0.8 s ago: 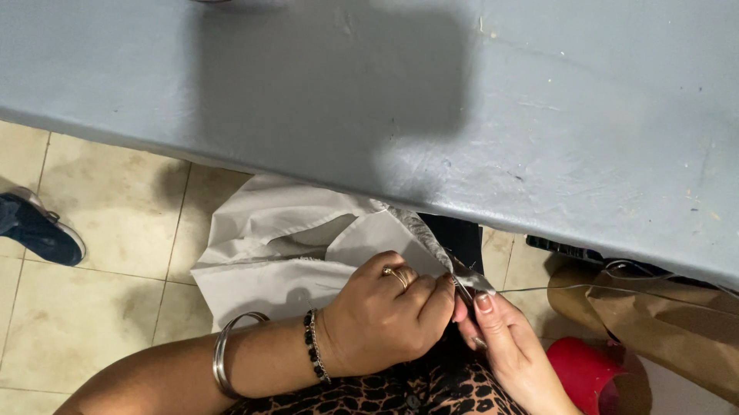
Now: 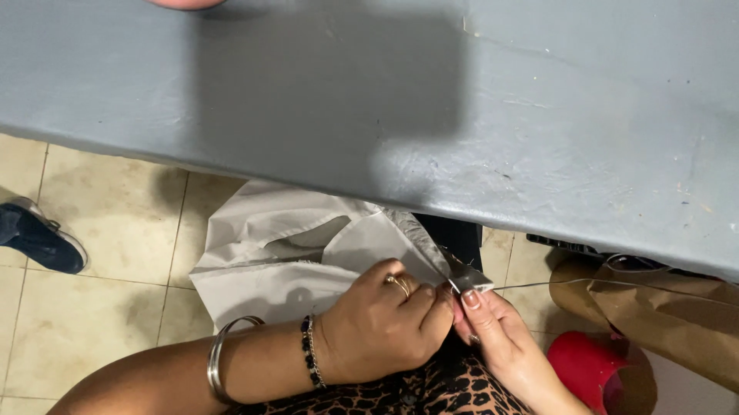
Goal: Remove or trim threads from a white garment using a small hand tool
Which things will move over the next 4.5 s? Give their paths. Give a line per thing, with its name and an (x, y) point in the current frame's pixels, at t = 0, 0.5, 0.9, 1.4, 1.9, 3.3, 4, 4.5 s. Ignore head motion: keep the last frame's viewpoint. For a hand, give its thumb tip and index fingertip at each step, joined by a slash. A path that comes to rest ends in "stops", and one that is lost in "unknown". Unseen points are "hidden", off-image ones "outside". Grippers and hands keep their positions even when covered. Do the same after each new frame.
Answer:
white garment: (318, 251) (320, 249) (319, 244) stops
blue-handled thread snips: (462, 302) (497, 305) (511, 302) (539, 310) (545, 292) (466, 292) (503, 299) (512, 304)
left hand: (445, 298)/(432, 309) (437, 282)/(429, 287) (444, 291)/(410, 283) (467, 286)/(453, 278) (440, 247)/(446, 250) (454, 273)/(445, 280) (446, 276)/(448, 270) (470, 299)/(431, 267)
right hand: (467, 296)/(461, 333) (456, 301)/(468, 280) (477, 289)/(487, 276) (509, 285)/(522, 280) (529, 290)/(508, 270) (472, 288)/(461, 320) (466, 292)/(473, 275) (483, 286)/(494, 272)

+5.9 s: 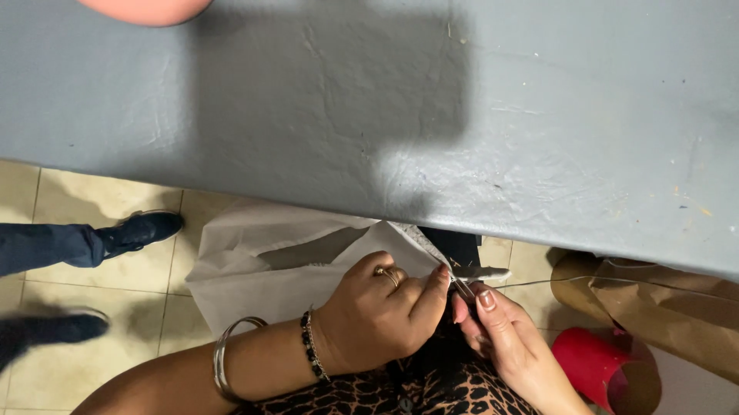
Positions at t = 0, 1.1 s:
left hand: (449, 273)/(443, 274) (450, 288)/(449, 281)

